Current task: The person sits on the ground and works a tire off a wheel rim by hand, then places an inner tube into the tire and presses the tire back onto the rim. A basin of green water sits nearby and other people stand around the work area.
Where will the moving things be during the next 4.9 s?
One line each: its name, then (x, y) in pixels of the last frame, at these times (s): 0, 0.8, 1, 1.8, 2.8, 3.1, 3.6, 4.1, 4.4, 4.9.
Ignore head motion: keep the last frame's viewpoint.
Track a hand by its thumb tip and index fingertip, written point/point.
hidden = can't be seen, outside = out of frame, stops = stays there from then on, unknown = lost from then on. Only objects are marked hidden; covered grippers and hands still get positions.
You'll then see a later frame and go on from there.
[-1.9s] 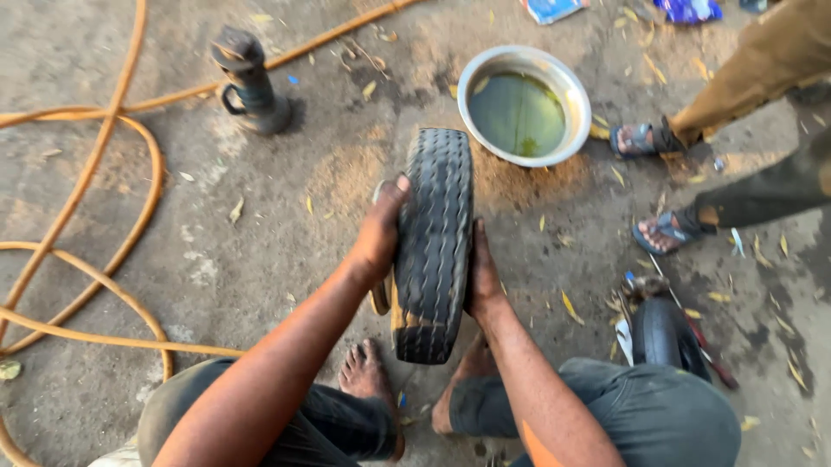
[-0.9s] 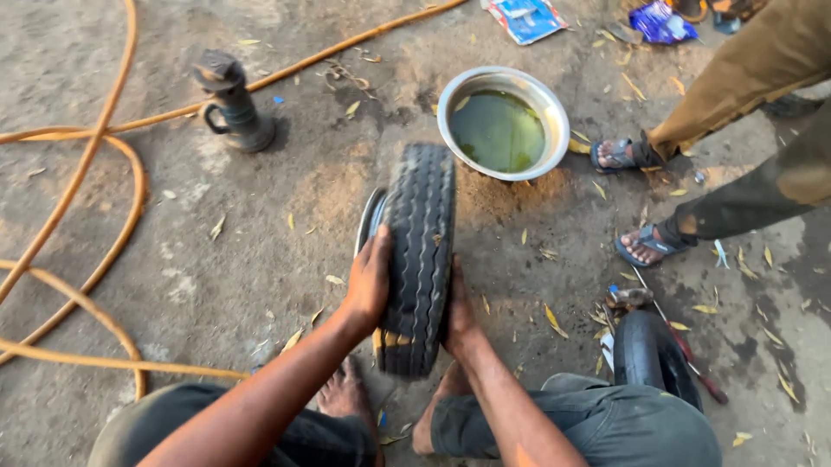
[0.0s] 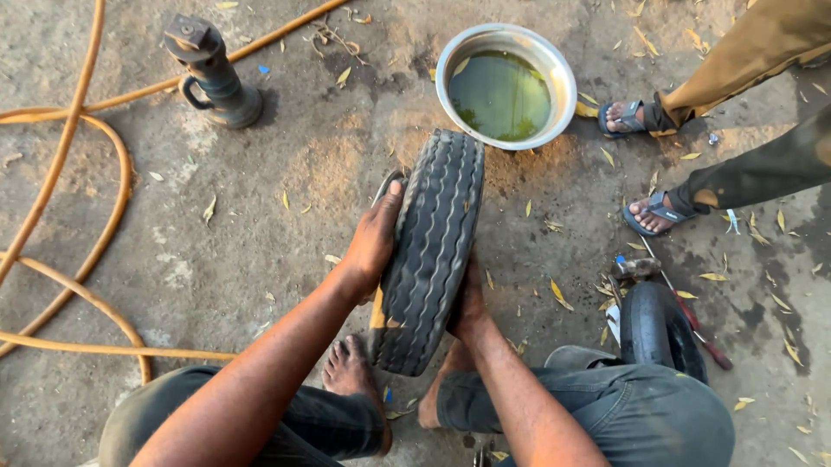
small black tire on a metal rim: (426, 252) (423, 246) (413, 257) (418, 231) (425, 236) (428, 246) (429, 237) (424, 239) (420, 262) (431, 240)
left hand: (392, 190)/(416, 206) (377, 200)/(404, 220) (373, 181)/(404, 206) (374, 201)/(403, 212) (388, 197)/(410, 214) (389, 204)/(405, 222) (393, 189)/(413, 209) (385, 187)/(404, 213) (376, 184)/(382, 219) (398, 186)/(414, 212)
right hand: (480, 243)/(435, 232) (467, 245)/(423, 237) (465, 224)/(419, 221) (467, 230)/(426, 220) (478, 226)/(433, 217) (478, 237)/(434, 223) (482, 215)/(433, 209) (476, 217)/(428, 211) (474, 220)/(427, 215) (486, 210)/(439, 204)

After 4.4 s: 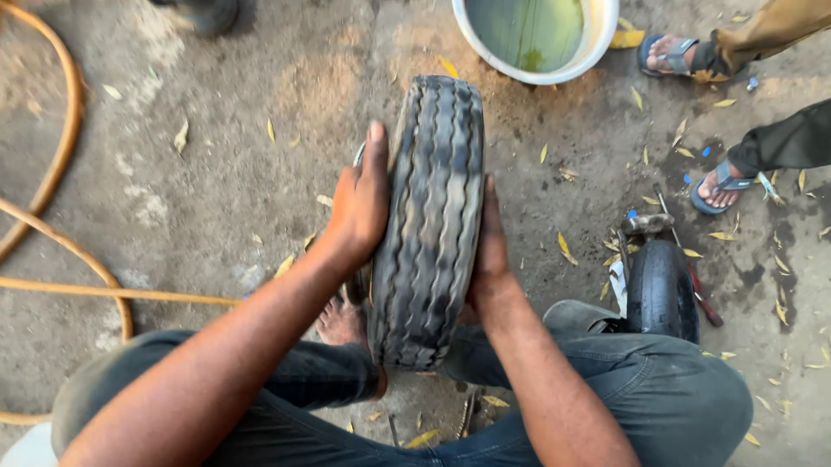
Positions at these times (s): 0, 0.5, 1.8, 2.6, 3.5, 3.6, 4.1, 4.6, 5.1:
small black tire on a metal rim: (425, 223) (438, 198) (378, 147) (391, 148) (392, 150) (390, 151) (394, 151) (390, 151) (403, 141)
left hand: (376, 129)/(380, 169) (403, 133)/(419, 163) (346, 54)/(324, 62) (377, 58)/(352, 58) (384, 65)/(356, 59) (383, 68)/(356, 62) (393, 76)/(361, 66) (373, 68)/(344, 65) (395, 58)/(365, 66)
right hand: (492, 179)/(434, 168) (506, 167)/(448, 155) (326, 193)/(305, 167) (359, 160)/(341, 137) (370, 165)/(356, 137) (332, 210)/(329, 166) (329, 216)/(326, 171) (318, 226)/(316, 178) (387, 153)/(363, 139)

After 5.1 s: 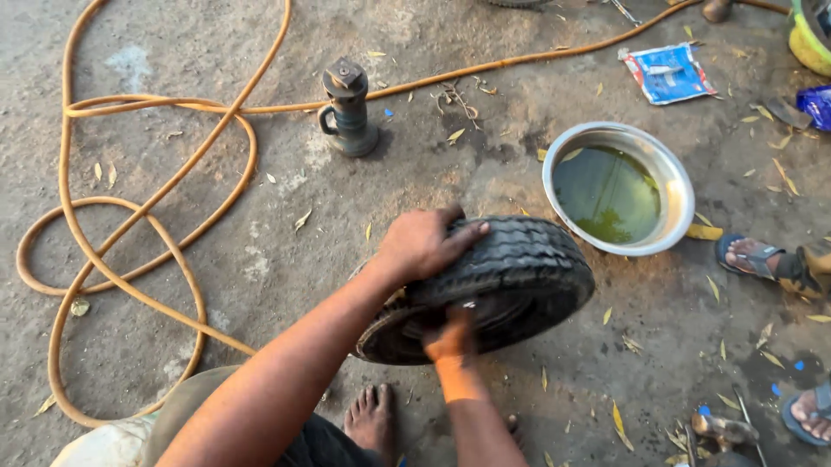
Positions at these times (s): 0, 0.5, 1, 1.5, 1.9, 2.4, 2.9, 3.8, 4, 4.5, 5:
left hand: (486, 231)/(458, 226) (487, 231)/(462, 228) (481, 229)/(459, 225) (481, 228)/(459, 222) (477, 232)/(455, 225) (500, 243)/(463, 237) (489, 238)/(455, 233) (493, 236)/(460, 226) (490, 231)/(457, 222) (488, 235)/(456, 224) (484, 236)/(454, 227)
right hand: (454, 292)/(436, 272) (413, 310)/(436, 271) (473, 298)/(453, 265) (475, 294)/(450, 262) (483, 297)/(454, 260) (405, 353)/(418, 304) (374, 348)/(390, 298) (408, 307)/(440, 270) (399, 319)/(398, 282) (380, 336)/(382, 299) (419, 309)/(415, 271)

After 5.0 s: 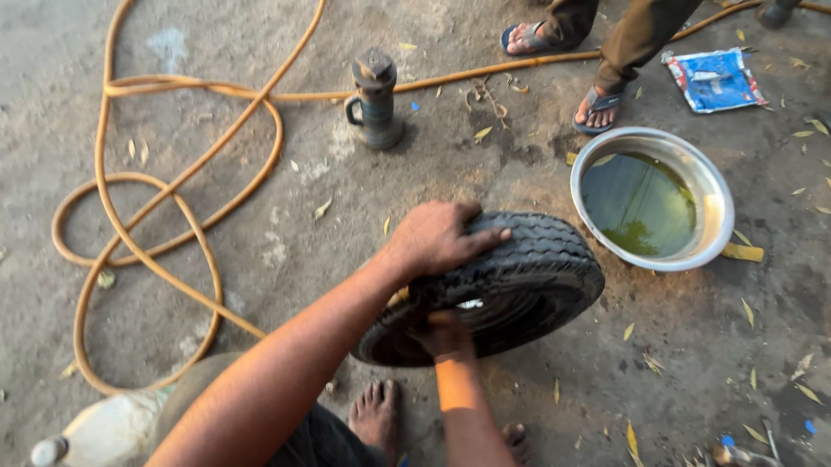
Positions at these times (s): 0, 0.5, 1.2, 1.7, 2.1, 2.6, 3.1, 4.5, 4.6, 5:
small black tire on a metal rim: (478, 288) (476, 290) (479, 285) (478, 286) (478, 286) (475, 300) (489, 307) (484, 320) (483, 311) (484, 309)
left hand: (503, 238)/(472, 227) (503, 234)/(474, 223) (507, 229)/(478, 216) (506, 230)/(477, 218) (510, 232)/(478, 222) (493, 220)/(495, 215) (498, 193)/(511, 224) (541, 254)/(502, 250) (529, 243)/(491, 233) (525, 247)/(490, 234)
right hand: (430, 308)/(428, 269) (402, 314)/(410, 279) (405, 315)/(410, 275) (387, 337)/(399, 284) (385, 341)/(400, 284) (496, 308)/(471, 262) (517, 319)/(490, 270) (549, 324)/(518, 279) (483, 290)/(461, 272) (509, 307)/(483, 264)

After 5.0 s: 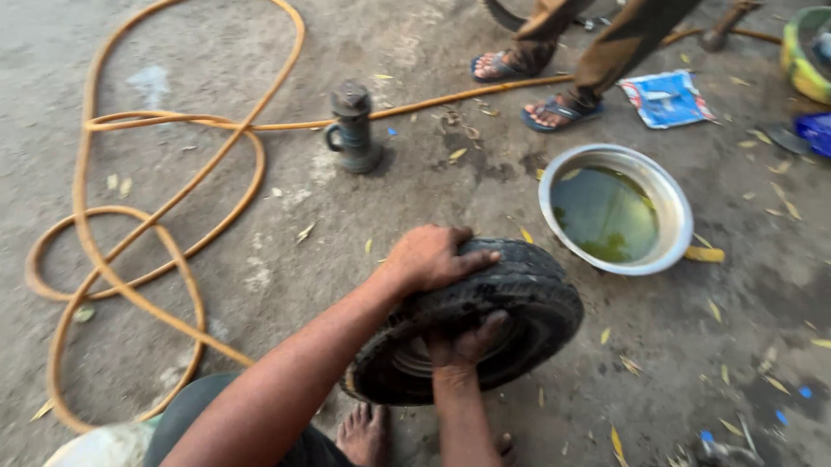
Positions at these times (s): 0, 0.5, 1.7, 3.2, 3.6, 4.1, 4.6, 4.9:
small black tire on a metal rim: (462, 320) (455, 317) (459, 310) (441, 301) (446, 301) stops
left hand: (495, 259)/(464, 248) (477, 248)/(456, 240) (483, 242)/(469, 255) (437, 232)/(427, 240) (448, 232)/(437, 240) (460, 230)/(433, 241) (469, 243)/(447, 230) (464, 246)/(446, 236)
right hand: (487, 318)/(461, 279) (456, 310)/(419, 290) (530, 322)/(488, 275) (380, 339)/(387, 294) (394, 331)/(391, 288) (401, 338)/(394, 299) (504, 292)/(471, 270) (399, 332)/(398, 298)

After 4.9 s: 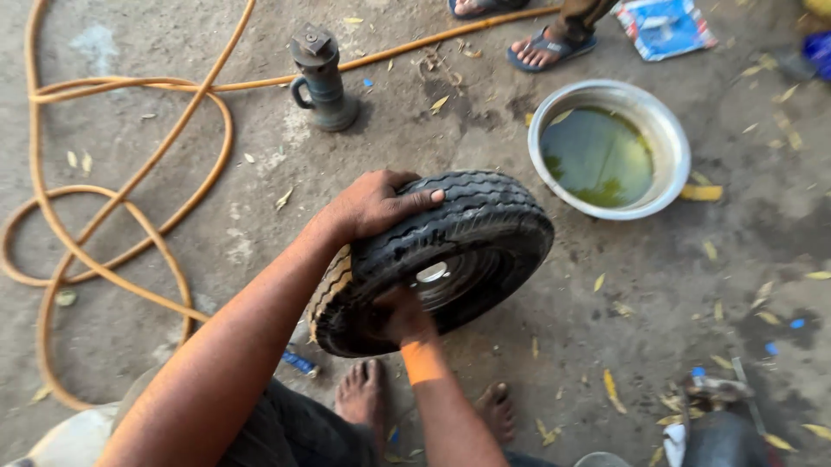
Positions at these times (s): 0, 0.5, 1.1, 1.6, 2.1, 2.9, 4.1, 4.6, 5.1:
small black tire on a metal rim: (432, 262) (427, 260) (431, 261) (429, 264) (436, 262) (451, 262) (462, 273) (460, 286) (460, 286)
left hand: (438, 199)/(422, 190) (434, 193)/(419, 186) (443, 193)/(422, 188) (437, 204)/(409, 182) (444, 205)/(426, 193) (450, 210)/(443, 190) (468, 275)/(454, 250) (320, 288)/(329, 229) (84, 458)/(81, 461)
right hand: (382, 294)/(381, 259) (350, 317)/(354, 268) (362, 320)/(364, 275) (500, 262)/(459, 225) (474, 270)/(439, 231) (457, 277)/(426, 238) (658, 232)/(638, 236) (728, 434)/(760, 410) (614, 299)/(616, 270)

